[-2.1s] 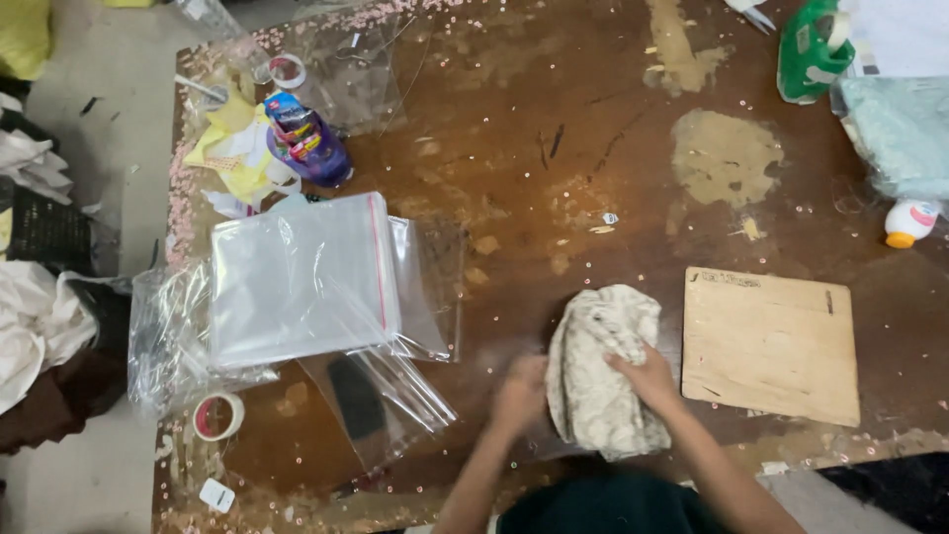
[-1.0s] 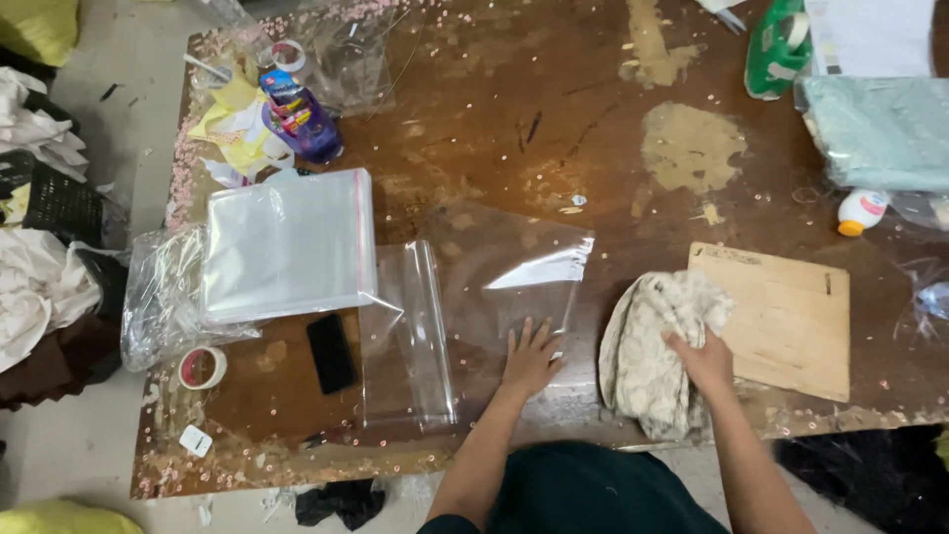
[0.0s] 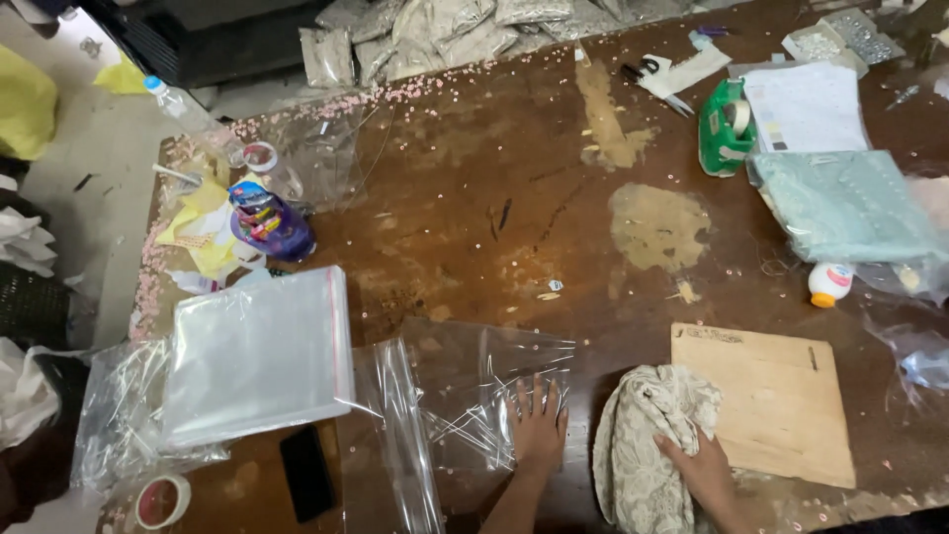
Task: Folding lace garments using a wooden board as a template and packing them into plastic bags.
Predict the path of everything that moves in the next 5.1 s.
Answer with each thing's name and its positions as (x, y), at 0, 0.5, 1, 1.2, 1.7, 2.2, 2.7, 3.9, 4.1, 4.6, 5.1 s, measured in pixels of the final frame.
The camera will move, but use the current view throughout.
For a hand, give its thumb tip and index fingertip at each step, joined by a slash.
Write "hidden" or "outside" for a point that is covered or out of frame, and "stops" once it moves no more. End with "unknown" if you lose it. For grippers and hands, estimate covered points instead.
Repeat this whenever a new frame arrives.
folded cream lace garment: (652, 445) (602, 478) (618, 475) (618, 468) (613, 477) (607, 441) (591, 443) (602, 438) (600, 441) (601, 428) (597, 442)
clear plastic bag: (489, 393) (517, 389) (550, 419) (566, 427) (577, 425) (566, 385) (561, 433) (599, 439) (590, 445) (595, 433) (595, 444)
left hand: (566, 408)/(553, 379) (557, 414)/(573, 400) (623, 474)/(633, 457) (646, 501)/(656, 478) (654, 510)/(651, 472) (564, 445)/(581, 441) (628, 498)/(622, 457) (533, 455)/(530, 442) (556, 425)/(542, 402) (583, 409)/(572, 384) (559, 415)/(543, 386)
right hand: (658, 434)/(690, 419) (612, 497)/(591, 454) (615, 477)/(622, 450) (616, 467)/(617, 434) (618, 458)/(629, 410) (595, 434)/(634, 379) (575, 454)/(585, 399) (592, 429)/(616, 386) (562, 450)/(582, 404) (568, 478)/(580, 431) (606, 503)/(622, 455)

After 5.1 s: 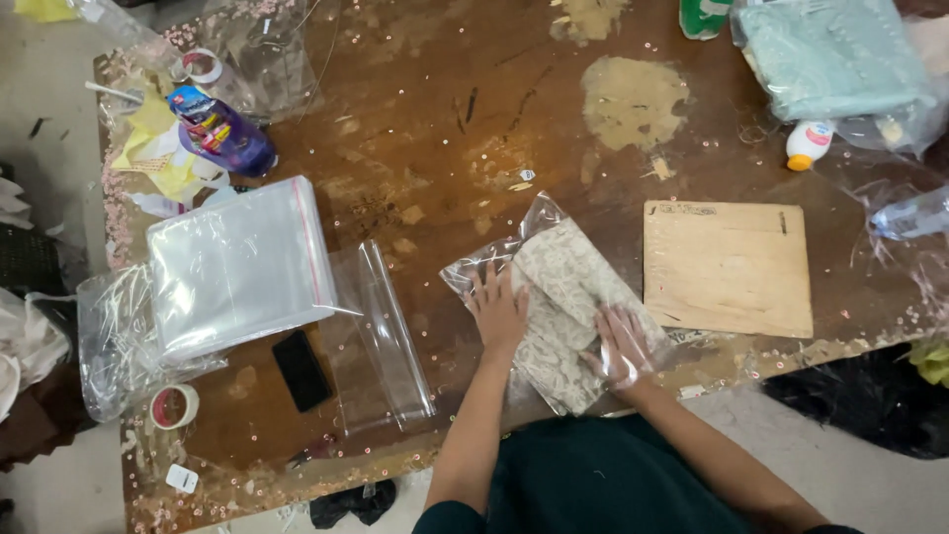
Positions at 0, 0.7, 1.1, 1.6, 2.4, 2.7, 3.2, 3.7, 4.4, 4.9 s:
folded cream lace garment: (566, 311) (558, 296) (538, 292) (538, 294) (562, 281) (538, 240) (530, 250) (528, 259) stops
clear plastic bag: (560, 309) (557, 293) (538, 296) (542, 301) (564, 286) (541, 251) (533, 261) (536, 273) (537, 273) (524, 273)
left hand: (528, 290)/(513, 266) (603, 393)/(609, 348) (591, 394)/(606, 371) (519, 325)/(486, 325) (570, 376)/(531, 328) (503, 334)/(505, 299) (553, 340)/(554, 306) (497, 360)/(499, 358) (502, 353)/(517, 360) (468, 348)/(482, 360)
right hand: (577, 364)/(590, 320) (573, 371)/(571, 321) (542, 341)/(539, 306) (573, 311)/(596, 274) (611, 344)/(612, 350) (589, 307)/(613, 285) (585, 331)/(602, 319) (514, 371)/(499, 359) (516, 377)/(516, 366) (763, 307)/(763, 293)

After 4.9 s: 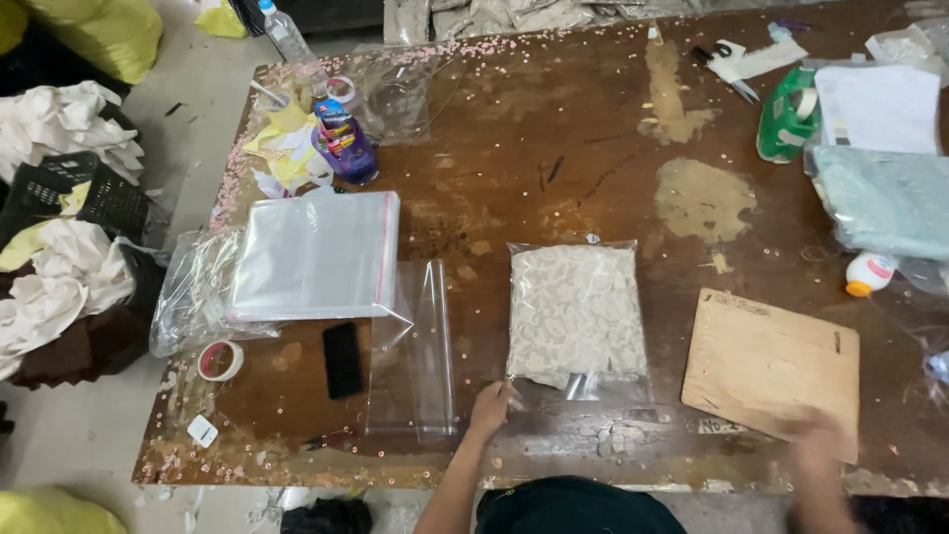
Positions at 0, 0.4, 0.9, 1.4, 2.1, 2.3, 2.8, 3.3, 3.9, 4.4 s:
folded cream lace garment: (575, 314) (575, 314) (577, 330) (578, 329) (585, 343) (585, 336) (588, 32) hidden hidden hidden
clear plastic bag: (577, 323) (578, 327) (578, 330) (579, 329) (586, 343) (585, 336) (586, 26) hidden hidden hidden
left hand: (508, 381)/(517, 397) (498, 412)/(527, 389) (521, 379)/(513, 386) (528, 375)/(524, 380) (583, 384)/(578, 352) (583, 379)/(576, 350) (526, 362)/(517, 346) (553, 390)/(541, 359) (590, 446)/(593, 425) (407, 342)/(428, 338)
right hand: (805, 425)/(806, 411) (704, 399)/(697, 410) (663, 381)/(654, 387) (620, 419)/(628, 380) (572, 451)/(555, 440) (563, 448)/(565, 446) (543, 165)/(560, 141) (577, 404)/(572, 369) (594, 459)/(602, 430) (431, 374)/(448, 372)

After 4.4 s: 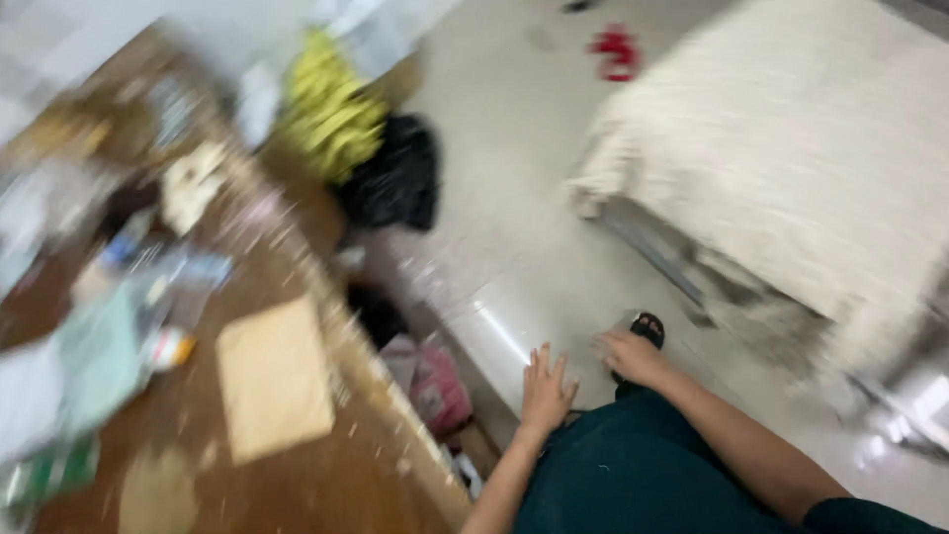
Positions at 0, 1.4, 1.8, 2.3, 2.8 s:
beige floral lace garment: (786, 171) (690, 202) (691, 189) (689, 172) (674, 179)
left hand: (578, 381)/(565, 357) (557, 145)/(549, 163) (567, 141)/(560, 138) (586, 103)/(571, 116) (404, 168)/(407, 166)
right hand: (605, 359)/(596, 340) (818, 285)/(829, 302) (824, 273)/(830, 279) (747, 239)/(757, 237) (865, 217)/(888, 233)

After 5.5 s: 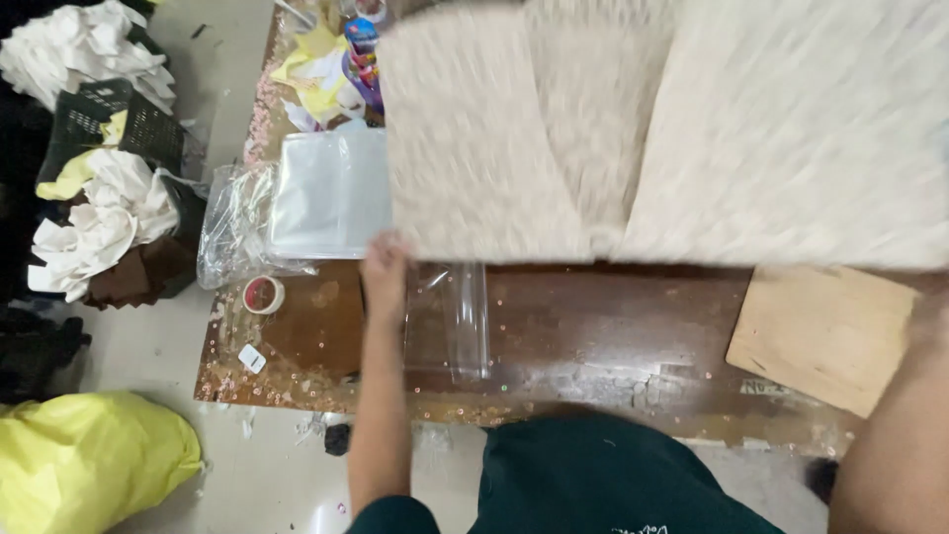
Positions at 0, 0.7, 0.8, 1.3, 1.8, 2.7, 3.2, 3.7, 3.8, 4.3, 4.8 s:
beige floral lace garment: (645, 133) (629, 229) (621, 234) (628, 231) (623, 242) (622, 230) stops
wooden board: (823, 329) (823, 329) (823, 329) (823, 329) (823, 329) (851, 326) (773, 257) (710, 202) (662, 208) (615, 154) (613, 157)
left hand: (405, 243)/(398, 236) (448, 320)/(446, 322) (455, 333)/(450, 326) (439, 321)/(440, 322) (396, 292)/(365, 286) (397, 276)/(361, 265) (581, 346)/(588, 320) (588, 348)/(593, 317) (589, 350)/(592, 319) (586, 340)/(587, 315) (532, 337)/(527, 321)
right hand: (910, 278)/(909, 298) (837, 363)/(845, 359) (820, 385)/(820, 385) (826, 369)/(826, 374) (804, 368)/(828, 374) (842, 355)/(883, 388) unknown

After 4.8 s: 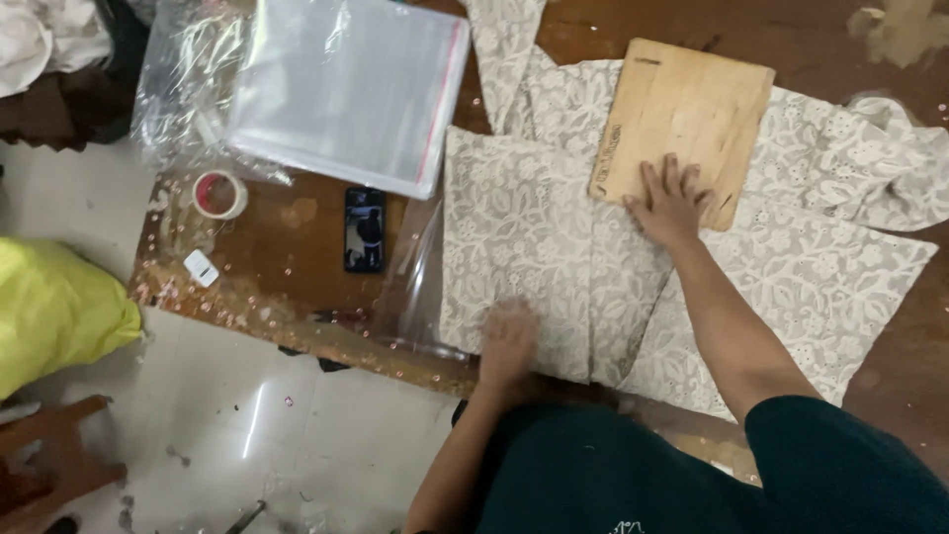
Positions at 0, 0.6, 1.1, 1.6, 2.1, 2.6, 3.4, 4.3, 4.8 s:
beige floral lace garment: (660, 245) (655, 273) (658, 271) (688, 256) (676, 223) (747, 268) (778, 281) (794, 281) (789, 272)
wooden board: (682, 133) (709, 118) stops
left hand: (534, 338)/(535, 320) (462, 319)/(453, 308) (506, 331)/(509, 321) (609, 363)/(619, 345) (510, 299)/(490, 266) (636, 370)/(644, 322) (569, 383)/(581, 343) (640, 401)/(643, 365) (641, 413)/(643, 361)
right hand: (631, 202)/(646, 167) (446, 293)/(448, 283) (462, 293)/(461, 277) (654, 293)/(683, 272) (475, 166)/(488, 148) (682, 212)/(740, 202) (652, 365)/(647, 368) (628, 260)/(628, 247) (791, 225)/(815, 213)

